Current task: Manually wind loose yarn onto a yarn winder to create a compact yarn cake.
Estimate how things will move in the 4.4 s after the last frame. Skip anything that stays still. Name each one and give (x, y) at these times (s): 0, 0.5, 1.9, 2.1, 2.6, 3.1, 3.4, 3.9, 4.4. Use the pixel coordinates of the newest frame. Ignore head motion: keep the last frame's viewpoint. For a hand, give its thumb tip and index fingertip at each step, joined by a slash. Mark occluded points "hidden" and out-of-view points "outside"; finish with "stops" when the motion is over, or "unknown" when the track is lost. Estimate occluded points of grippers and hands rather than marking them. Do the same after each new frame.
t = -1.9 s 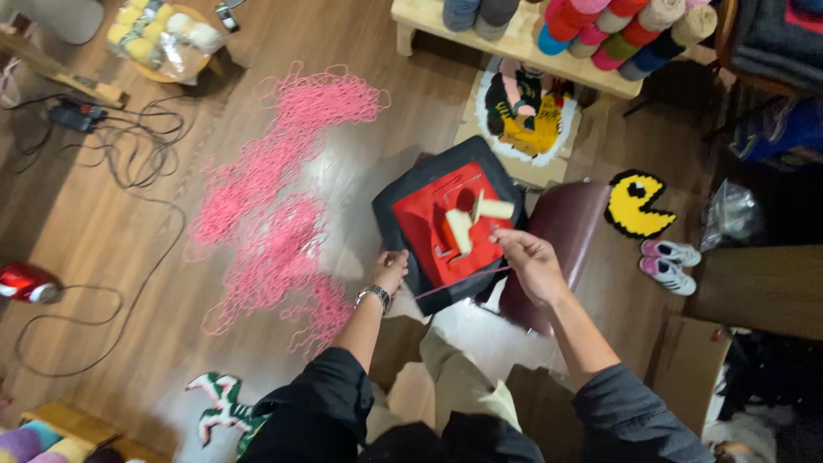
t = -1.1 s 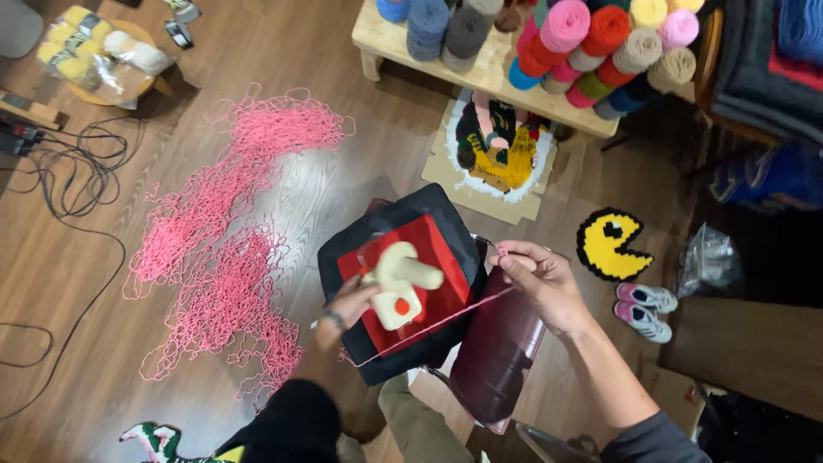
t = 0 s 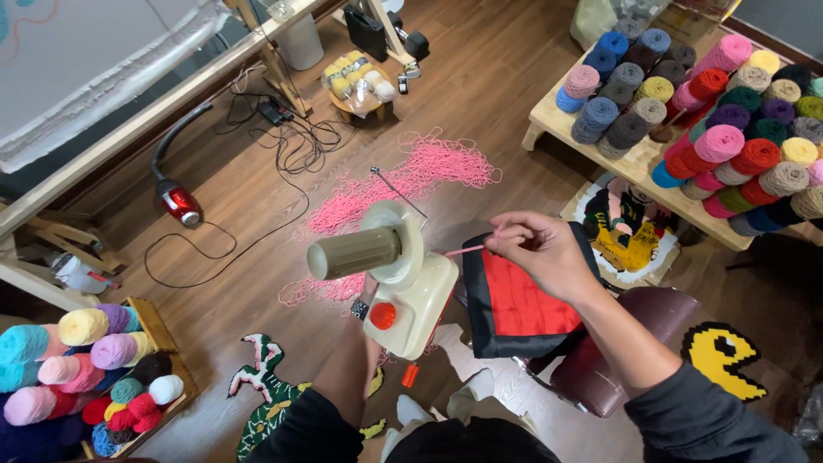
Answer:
cream and orange yarn winder: (404, 280) (392, 280) (383, 307) (382, 311) (383, 352) (380, 373) (356, 366) stops
loose pink yarn: (379, 190) (392, 196) (385, 205) (382, 206) (358, 232) (348, 242) (342, 247) (348, 243) (349, 243)
left hand: (355, 286)/(366, 283) (362, 289)/(373, 283) (377, 318)/(388, 305) (380, 321)/(391, 307) (399, 321)/(411, 300) (398, 338)/(410, 301) (382, 306)/(391, 291) (379, 308)/(389, 299) (384, 310)/(391, 301)
right hand: (484, 247)/(489, 220) (490, 250)/(484, 248) (487, 254)/(484, 252) (490, 259)/(490, 275) (459, 250)/(449, 255) (452, 260)/(445, 250) (444, 278)/(434, 276) (462, 304)/(455, 305) (465, 310)/(460, 312)

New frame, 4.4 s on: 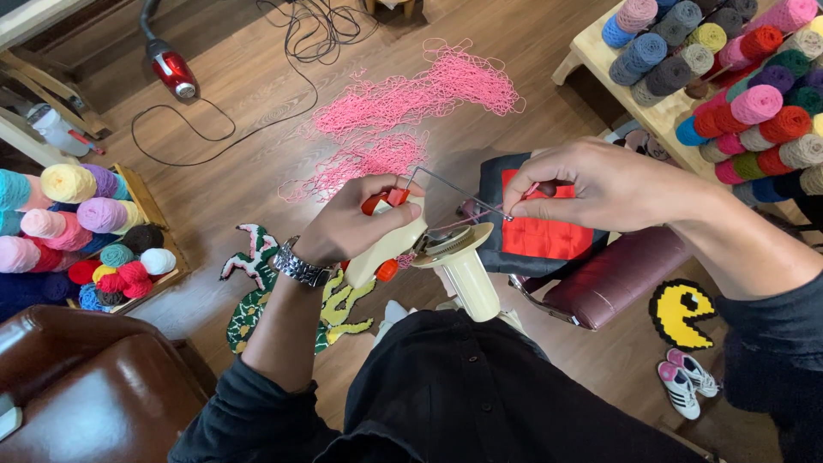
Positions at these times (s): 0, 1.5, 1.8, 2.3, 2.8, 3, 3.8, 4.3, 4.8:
cream and orange yarn winder: (418, 246) (404, 254) (403, 256) (403, 259) (404, 262) (404, 263) (407, 260) (421, 257) (429, 259)
loose pink yarn: (392, 122) (381, 125) (378, 126) (376, 128) (377, 127) (376, 128) (371, 130) stops
left hand: (418, 209)/(424, 201) (403, 216)/(412, 217) (405, 218)/(413, 222) (408, 221)/(413, 228) (408, 223)/(415, 228) (408, 225)/(415, 229) (402, 217)/(413, 219) (423, 200)/(426, 217) (427, 205)/(435, 223)
right hand: (517, 214)/(509, 217) (506, 222)/(497, 225) (506, 231)/(494, 227) (512, 236)/(480, 234) (510, 246)/(501, 242) (506, 248)/(494, 244) (498, 244)/(489, 230) (488, 204)/(486, 189) (481, 194)/(475, 169)

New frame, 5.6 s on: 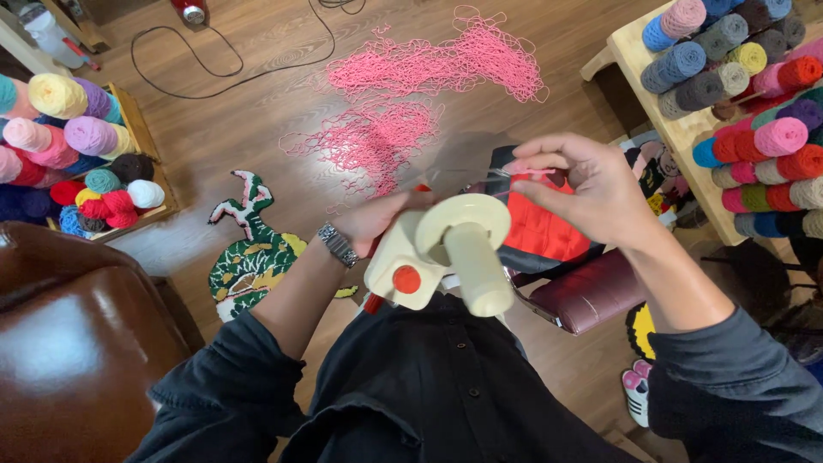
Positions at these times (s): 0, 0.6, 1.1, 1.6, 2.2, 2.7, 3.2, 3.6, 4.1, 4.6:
cream and orange yarn winder: (431, 251) (447, 248) (408, 245) (450, 255) (447, 257) (440, 252) (438, 254) stops
loose pink yarn: (401, 96) (415, 85) stops
left hand: (439, 196)/(448, 213) (442, 213)/(507, 201) (395, 208)/(463, 195) (447, 221)/(505, 190) (433, 225)/(492, 202) (431, 215)/(487, 199) (425, 221)/(483, 207) (428, 221)/(485, 209) (426, 220)/(486, 210) (430, 225)/(488, 215)
right hand: (512, 190)/(513, 156) (493, 166)/(488, 127) (532, 165)/(525, 148) (505, 185)/(491, 182) (514, 172)/(516, 187) (510, 196)/(494, 138) (510, 187)/(507, 189) (516, 168)/(533, 206) (505, 199)/(500, 194) (508, 174)/(515, 210)

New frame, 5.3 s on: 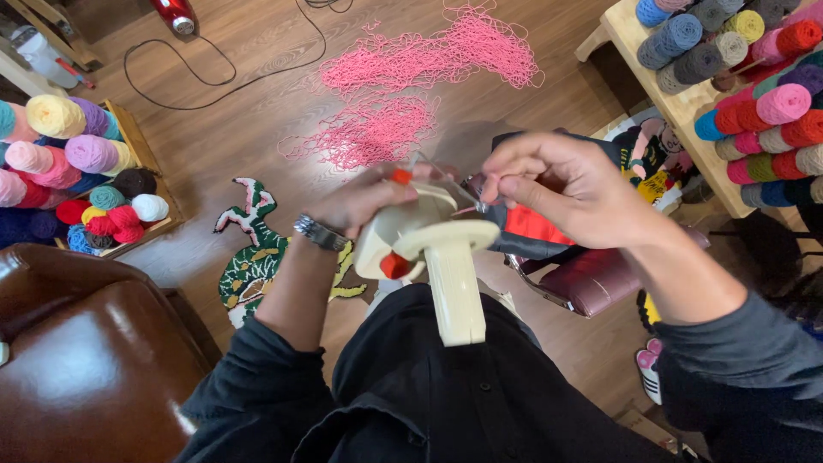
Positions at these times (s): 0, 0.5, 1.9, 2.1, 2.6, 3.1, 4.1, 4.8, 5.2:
cream and orange yarn winder: (424, 237) (403, 230) (411, 233) (414, 245) (428, 263) (403, 272) (412, 253) (414, 245) (416, 239)
loose pink yarn: (399, 86) (390, 92) (387, 98) (388, 97) (392, 97) (394, 97) (383, 105) (386, 105) (391, 103)
left hand: (427, 193)/(451, 178) (396, 187)/(416, 161) (409, 193)/(432, 175) (413, 208)/(440, 183) (424, 223)/(490, 204) (403, 230)/(469, 218) (415, 213)/(410, 212) (418, 205)/(445, 189) (418, 194)/(442, 185)
right hand: (497, 189)/(478, 169) (516, 194)/(501, 192) (501, 234)/(484, 194) (546, 232)/(512, 187) (516, 189)/(481, 175) (497, 209)/(482, 205) (520, 228)/(509, 226) (503, 237)/(481, 227) (507, 211)/(491, 206)

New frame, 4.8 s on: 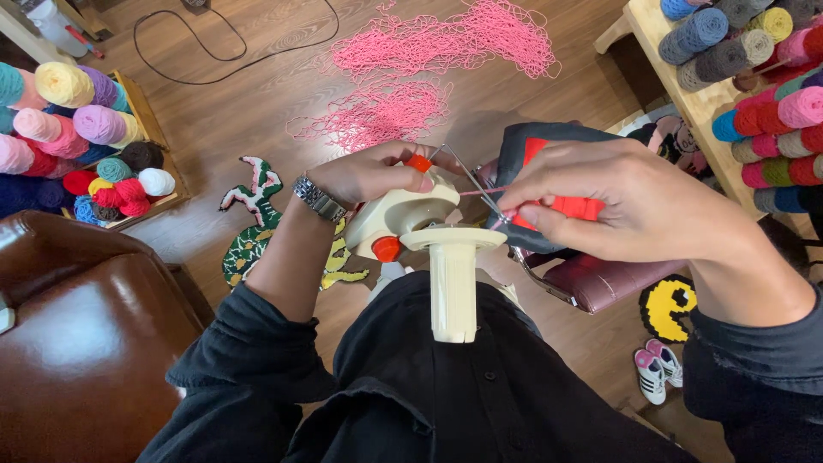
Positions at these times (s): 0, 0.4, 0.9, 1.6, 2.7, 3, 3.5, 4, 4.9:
cream and orange yarn winder: (426, 228) (427, 221) (427, 215) (428, 184) (426, 182) (434, 187) (442, 175) (456, 176) (473, 167)
loose pink yarn: (411, 72) (415, 72) (417, 71) (411, 68) (418, 55) stops
left hand: (432, 186)/(460, 172) (432, 175)/(457, 167) (434, 173)/(458, 175) (400, 144)/(420, 157) (422, 189)/(421, 159) (412, 176)/(422, 150) (424, 154)/(425, 142) (445, 161)/(433, 152) (480, 157)/(453, 140)
right hand: (526, 219)/(502, 208) (530, 193)/(513, 188) (527, 194)/(501, 174) (561, 103)/(561, 105) (490, 127)/(491, 137) (498, 125)/(494, 127) (511, 112)/(506, 111) (508, 105)/(504, 97) (504, 106)/(513, 107)

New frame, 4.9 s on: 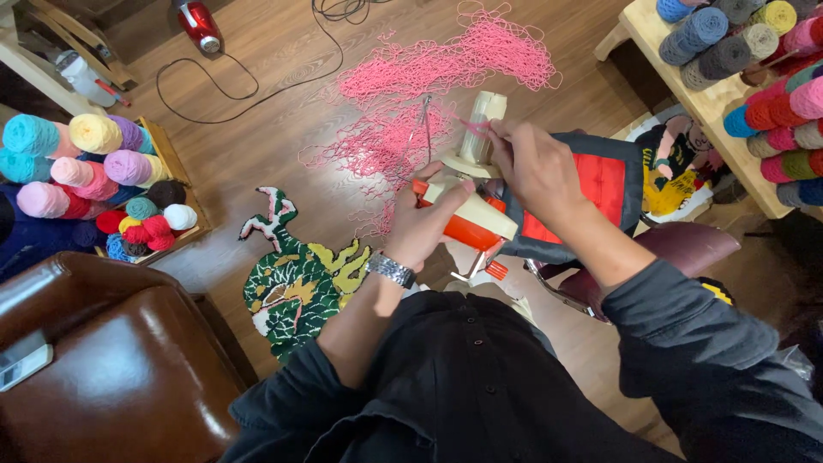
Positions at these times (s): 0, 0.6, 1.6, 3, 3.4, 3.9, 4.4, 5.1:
cream and orange yarn winder: (468, 193) (469, 190) (475, 189) (481, 189) (480, 188) (485, 191) (473, 183) (472, 182)
left hand: (472, 184)/(448, 168) (490, 180)/(459, 162) (482, 176)/(450, 158) (490, 178)/(454, 149) (486, 174)/(453, 147) (480, 177)/(456, 152) (470, 182)/(444, 170) (429, 157)/(462, 160)
right hand: (493, 133)/(501, 134) (489, 135)/(502, 127) (500, 136)/(518, 121) (513, 129)/(511, 122) (513, 130)/(512, 133) (516, 126)/(514, 122) (537, 120)/(538, 106) (485, 157)/(485, 137)

